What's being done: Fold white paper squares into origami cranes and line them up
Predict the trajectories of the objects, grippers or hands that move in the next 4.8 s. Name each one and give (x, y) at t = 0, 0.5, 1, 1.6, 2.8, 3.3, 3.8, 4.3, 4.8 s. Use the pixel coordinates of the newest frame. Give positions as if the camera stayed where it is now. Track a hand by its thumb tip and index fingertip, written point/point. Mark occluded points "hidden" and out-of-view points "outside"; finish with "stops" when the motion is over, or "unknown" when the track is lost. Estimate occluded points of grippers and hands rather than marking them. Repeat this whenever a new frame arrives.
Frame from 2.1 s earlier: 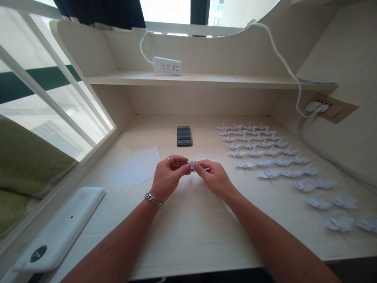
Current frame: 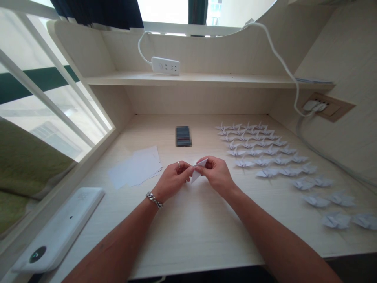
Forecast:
partly folded white origami paper: (197, 170) (194, 168) (194, 167) (190, 165) (192, 171) (194, 172) (193, 172) (190, 170) (190, 170)
left hand: (194, 168)/(193, 174) (194, 168)/(191, 172) (195, 171)/(191, 177) (193, 164)/(191, 168) (195, 166)/(192, 171) (195, 167)/(194, 173) (196, 168)/(192, 175) (196, 172)/(193, 171) (197, 177)/(192, 172)
right hand: (194, 167)/(198, 165) (192, 170)/(194, 165) (196, 165)/(198, 158) (191, 169)/(193, 164) (193, 168)/(193, 168) (195, 167)/(194, 172) (194, 167)/(194, 171) (195, 165)/(195, 168) (195, 165)/(195, 167)

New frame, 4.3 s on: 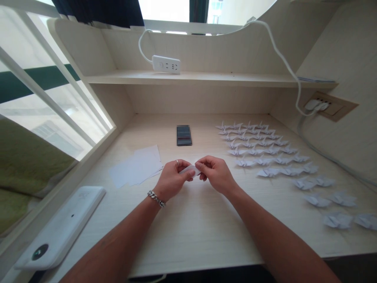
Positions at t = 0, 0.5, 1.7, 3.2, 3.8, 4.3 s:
left hand: (197, 171)/(193, 170) (197, 176)/(193, 172) (190, 164)/(187, 167) (193, 166)/(189, 162) (194, 168)/(190, 164) (195, 169)/(193, 169)

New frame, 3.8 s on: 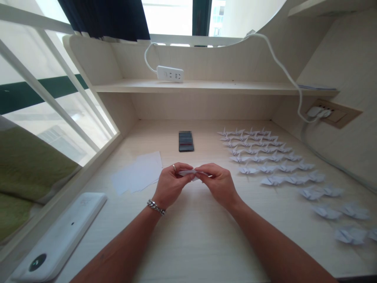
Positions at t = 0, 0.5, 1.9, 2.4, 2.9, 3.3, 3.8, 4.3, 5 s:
partly folded white origami paper: (191, 174) (193, 176) (196, 181) (198, 180) (197, 180) stops
left hand: (197, 175)/(193, 170) (197, 176)/(195, 175) (197, 179)/(197, 177) (197, 181)/(197, 180) (197, 179)/(198, 176) (198, 176)/(197, 174) (195, 170)/(194, 168) (197, 177)/(194, 173) (196, 176)/(192, 170)
right hand: (197, 173)/(194, 170) (195, 176)/(196, 176) (197, 179)/(197, 176) (197, 176)/(198, 175) (197, 176)/(199, 174) (196, 177)/(199, 175) (198, 174)/(202, 173) (197, 173)/(200, 171) (198, 177)/(198, 171)

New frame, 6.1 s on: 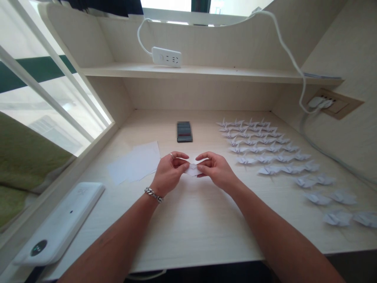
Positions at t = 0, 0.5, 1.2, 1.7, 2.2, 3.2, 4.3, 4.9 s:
partly folded white origami paper: (193, 168) (192, 167) (193, 167) (193, 166) (193, 166) (189, 161) (194, 166) (195, 171)
left hand: (191, 165)/(188, 159) (189, 164)/(188, 158) (192, 165)/(188, 159) (191, 165)/(189, 161) (190, 165)/(189, 160) (187, 161)/(185, 156) (196, 165)/(196, 164) (194, 168)/(195, 167)
right hand: (195, 167)/(196, 161) (197, 167)/(196, 159) (198, 164)/(197, 159) (198, 165)/(197, 159) (198, 165)/(197, 159) (201, 162)/(194, 159) (196, 163)/(195, 164) (196, 168)/(195, 166)

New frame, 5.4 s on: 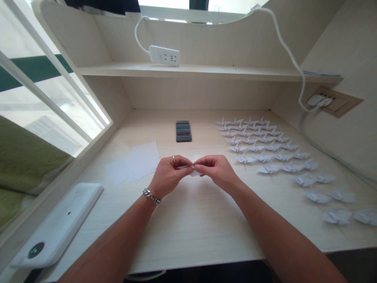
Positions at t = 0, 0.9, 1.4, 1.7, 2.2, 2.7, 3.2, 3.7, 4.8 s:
partly folded white origami paper: (194, 171) (192, 167) (194, 167) (191, 169) (193, 167) (193, 172) (191, 168) (191, 169) (192, 160)
left hand: (194, 169)/(193, 167) (193, 164)/(190, 160) (193, 164)/(188, 159) (194, 166)/(188, 161) (193, 163)/(192, 155) (194, 167)/(191, 165) (190, 164)/(186, 161) (191, 165)/(186, 162) (189, 157)/(184, 151)
right hand: (194, 166)/(192, 166) (196, 165)/(192, 166) (199, 157)/(196, 156) (195, 166)/(194, 170) (198, 165)/(196, 169) (196, 168)/(196, 173) (197, 166)/(196, 169) (197, 167)/(197, 170) (194, 161)/(193, 165)

